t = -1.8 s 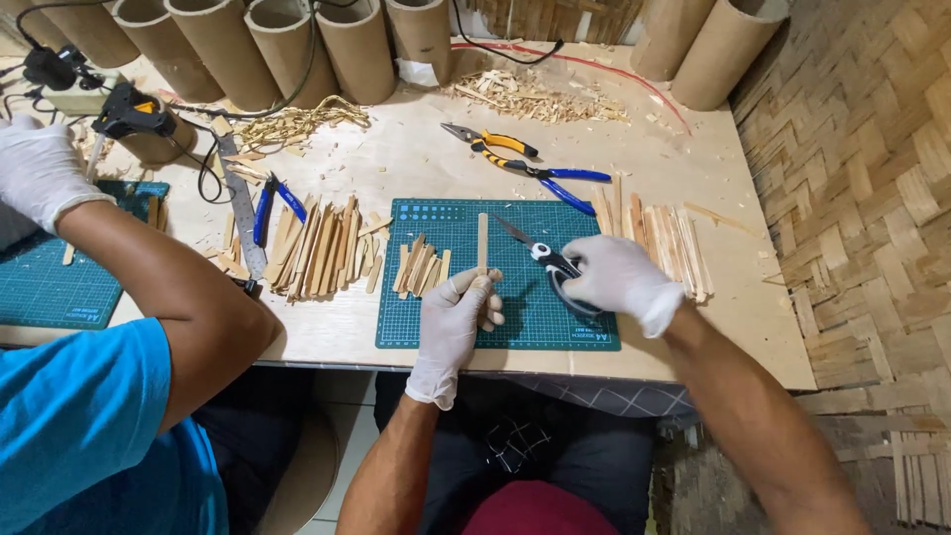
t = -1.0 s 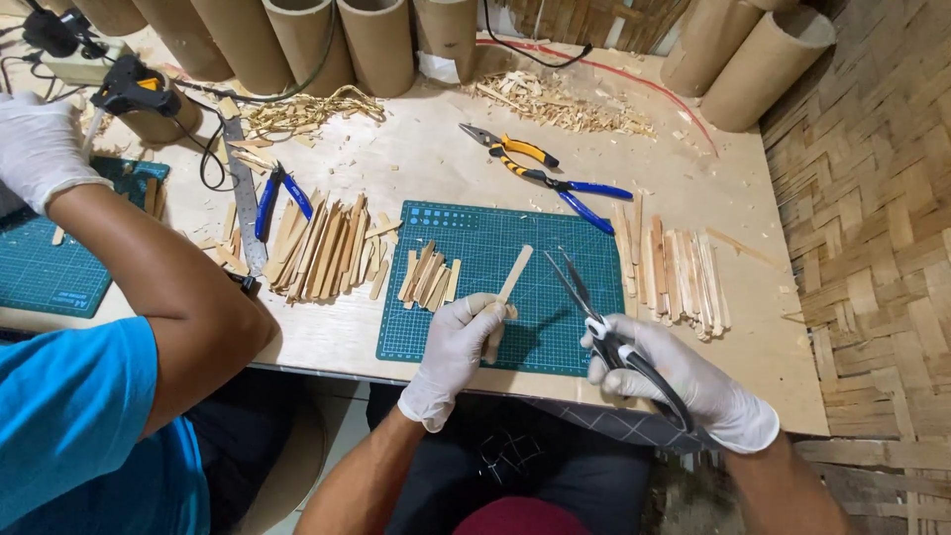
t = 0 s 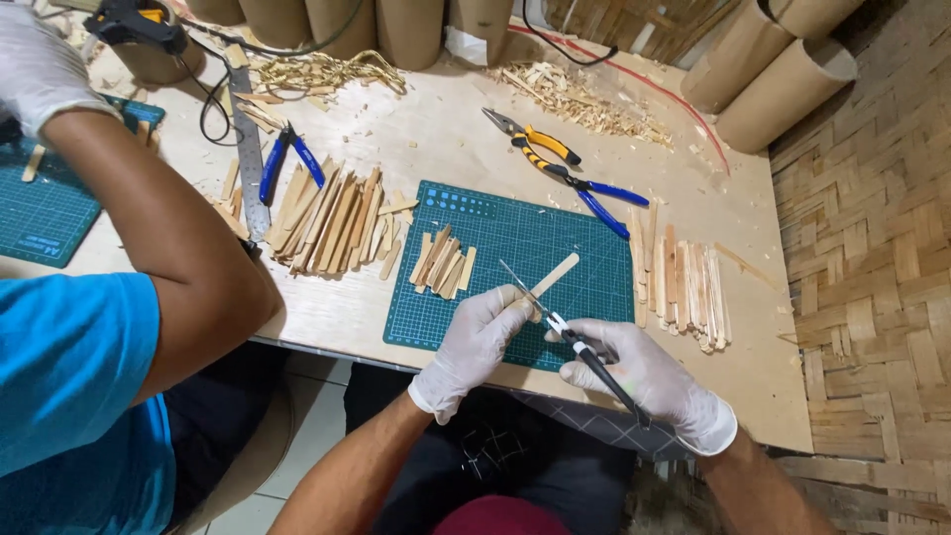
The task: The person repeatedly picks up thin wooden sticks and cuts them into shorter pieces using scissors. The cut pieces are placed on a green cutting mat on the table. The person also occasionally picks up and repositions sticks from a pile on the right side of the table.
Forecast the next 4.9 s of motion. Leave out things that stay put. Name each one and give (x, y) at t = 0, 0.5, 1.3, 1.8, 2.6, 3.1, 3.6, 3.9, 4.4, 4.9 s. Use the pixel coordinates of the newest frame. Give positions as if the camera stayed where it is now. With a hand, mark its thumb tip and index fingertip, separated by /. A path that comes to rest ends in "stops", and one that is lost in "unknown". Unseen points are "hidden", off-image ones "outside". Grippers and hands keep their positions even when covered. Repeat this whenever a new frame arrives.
black and white scissors: (568, 334) (569, 332) (566, 331) (569, 325) (592, 288) (577, 251) stops
flat wooden stick: (544, 285) (546, 286) (551, 293) (551, 291) (528, 307) (494, 298) (525, 285) (534, 273) stops
short wooden stick piece: hidden hidden hidden hidden (517, 229) (503, 229) (545, 257) (563, 257) (554, 259) hidden
left hand: (527, 301)/(531, 326) (533, 301)/(536, 324) (534, 308)/(537, 328) (538, 306)/(537, 319) (522, 318)/(534, 318) (499, 313)/(495, 292) (538, 292)/(526, 290) (551, 286)/(538, 279) (547, 282)/(530, 275) (547, 285)/(524, 282)
right hand: (558, 374)/(553, 339) (558, 371)/(553, 339) (554, 365)/(543, 350) (558, 350)/(572, 354) (585, 323)/(605, 296) (511, 224)/(501, 218) (553, 245)/(533, 251) (555, 257)/(544, 247) (542, 259)/(531, 263) (535, 288)/(538, 256)

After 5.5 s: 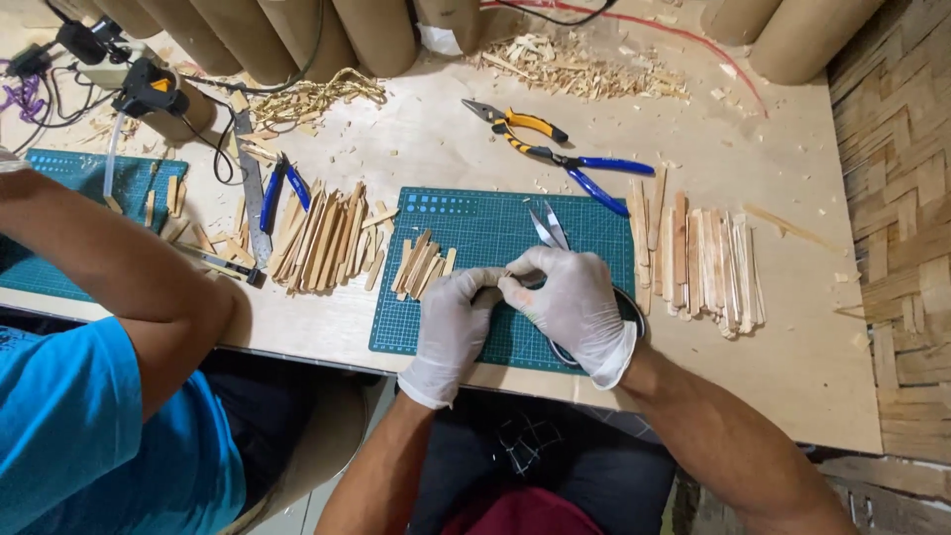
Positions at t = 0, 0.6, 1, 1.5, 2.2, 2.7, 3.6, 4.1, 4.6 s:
left hand: (507, 291)/(508, 289) (510, 292)/(507, 276) (514, 291)/(511, 276) (504, 280)/(496, 270) (498, 286)/(494, 278) (497, 282)/(492, 281) (501, 273)/(498, 272) stops
right hand: (503, 282)/(508, 271) (502, 285)/(507, 274) (506, 287)/(505, 271) (518, 294)/(510, 269) (494, 279)/(488, 271) (498, 271)/(496, 265) (489, 267)/(497, 258) (503, 278)/(499, 271) (494, 274)/(506, 282)

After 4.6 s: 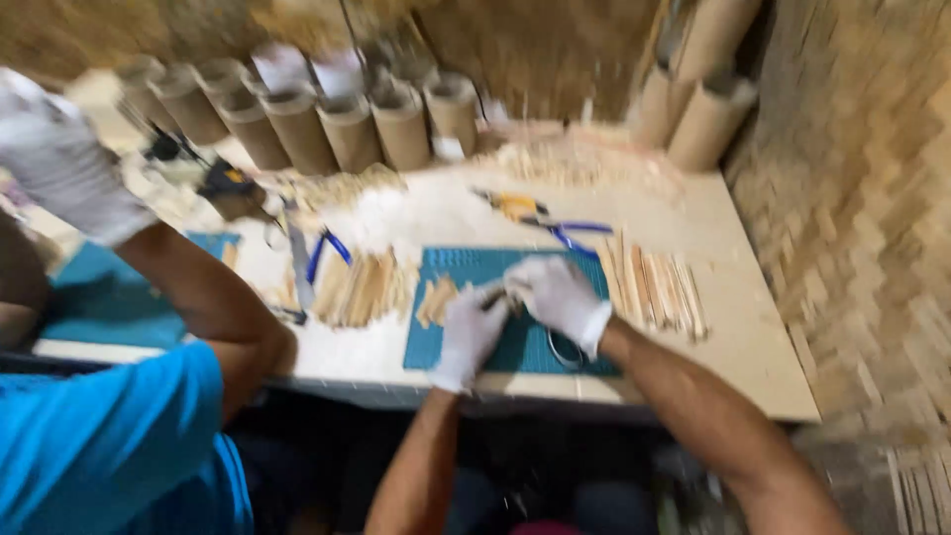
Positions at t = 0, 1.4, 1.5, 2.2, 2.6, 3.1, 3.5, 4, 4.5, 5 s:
black and white scissors: (563, 343) (563, 343) (563, 343) (562, 300) (591, 287) (601, 384) (595, 391) (596, 397) stops
flat wooden stick: hidden hidden hidden hidden (524, 303) (551, 339) (553, 344) (557, 354) hidden hidden
left hand: (509, 302)/(507, 293) (496, 276)/(499, 268) (498, 275)/(500, 266) (511, 289)/(517, 283) (525, 305)/(530, 311) (542, 345)/(553, 345) (556, 351)/(565, 352) (549, 357)/(557, 364) (556, 370)/(568, 370) (561, 375)/(572, 369)
right hand: (505, 285)/(514, 293) (508, 294)/(508, 292) (509, 295)/(506, 293) (561, 332)/(594, 297) (607, 311)/(589, 304) (610, 438)/(582, 384) (595, 426)/(571, 387) (585, 438)/(577, 379) (589, 448)/(585, 379) (593, 448)/(591, 373)

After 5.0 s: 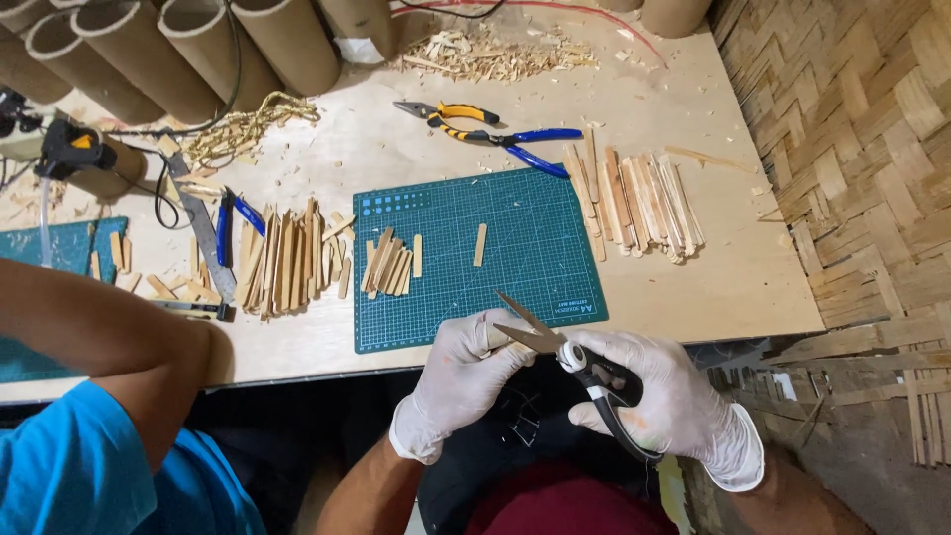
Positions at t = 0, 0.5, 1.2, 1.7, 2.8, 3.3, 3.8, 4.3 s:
black and white scissors: (580, 363) (584, 361) (565, 343) (549, 332) (533, 227) (549, 210) stops
short wooden stick piece: (480, 245) (480, 245) (480, 245) (480, 245) (480, 245) (472, 251) (438, 219) (448, 220)
left hand: (533, 350)/(544, 342) (543, 351)/(555, 346) (543, 338)/(536, 353) (530, 324)/(522, 344) (412, 235)/(413, 220) (421, 238)/(420, 233) (430, 244)/(416, 238) (434, 237)/(429, 230)
right hand: (580, 422)/(569, 338) (592, 393)/(570, 340) (550, 385)/(545, 323) (541, 368)/(536, 321) (523, 235)/(520, 224) (477, 245)/(484, 236) (460, 226)/(446, 215) (458, 232)/(446, 213)

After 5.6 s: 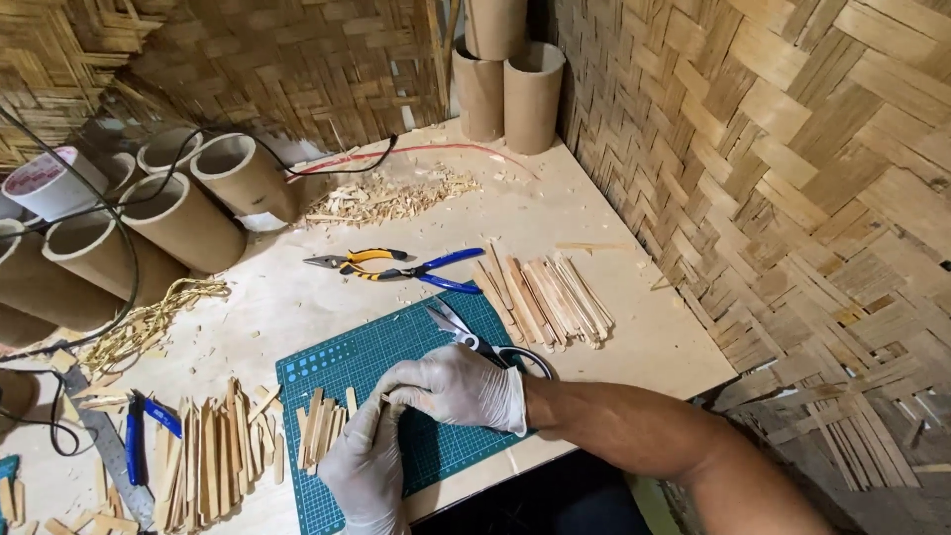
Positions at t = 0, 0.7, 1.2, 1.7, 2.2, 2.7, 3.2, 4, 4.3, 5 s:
long pale wooden stick: hidden hidden hidden hidden hidden (558, 236) (525, 262) (396, 361) (398, 366) (367, 359)
left hand: (399, 405)/(383, 385) (385, 401)/(375, 380) (379, 397)/(362, 373) (377, 390)/(372, 382) (345, 404)/(336, 397) (481, 468)/(485, 448) (384, 395)/(399, 408) (417, 380)/(407, 380) (412, 379)/(397, 372) (397, 374)/(391, 370)
right hand: (394, 397)/(384, 391) (558, 265)/(554, 255) (569, 277)/(562, 273) (574, 276)/(581, 283) (569, 273)/(560, 267) (560, 209)/(556, 197) (516, 237)/(512, 222) (386, 341)/(380, 333) (385, 353)/(378, 348) (397, 372)/(382, 357)

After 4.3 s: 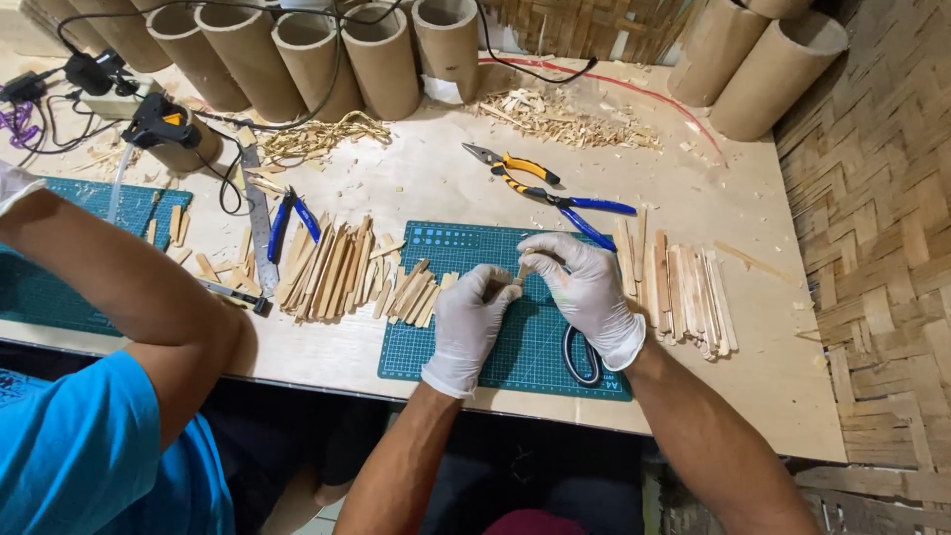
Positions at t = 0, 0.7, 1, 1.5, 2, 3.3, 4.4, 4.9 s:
black and white scissors: (581, 342) (581, 342) (581, 342) (581, 342) (581, 342) (581, 342) (637, 354) (591, 387)
long pale wooden stick: (522, 273) (491, 254) (488, 252) (501, 263) (506, 264) (513, 258) (521, 281) (527, 316)
left hand: (524, 293)/(514, 280) (512, 282)/(508, 275) (514, 279)/(507, 268) (501, 278)/(506, 271) (515, 285)/(512, 278) (526, 289)/(522, 285) (523, 311)/(525, 309) (509, 350)/(518, 352)
right hand: (520, 255)/(517, 246) (518, 278)/(513, 257) (507, 286)/(507, 277) (504, 287)/(510, 278) (510, 282)/(518, 282) (513, 280)/(518, 267) (675, 406)/(627, 369) (600, 442)/(578, 373)

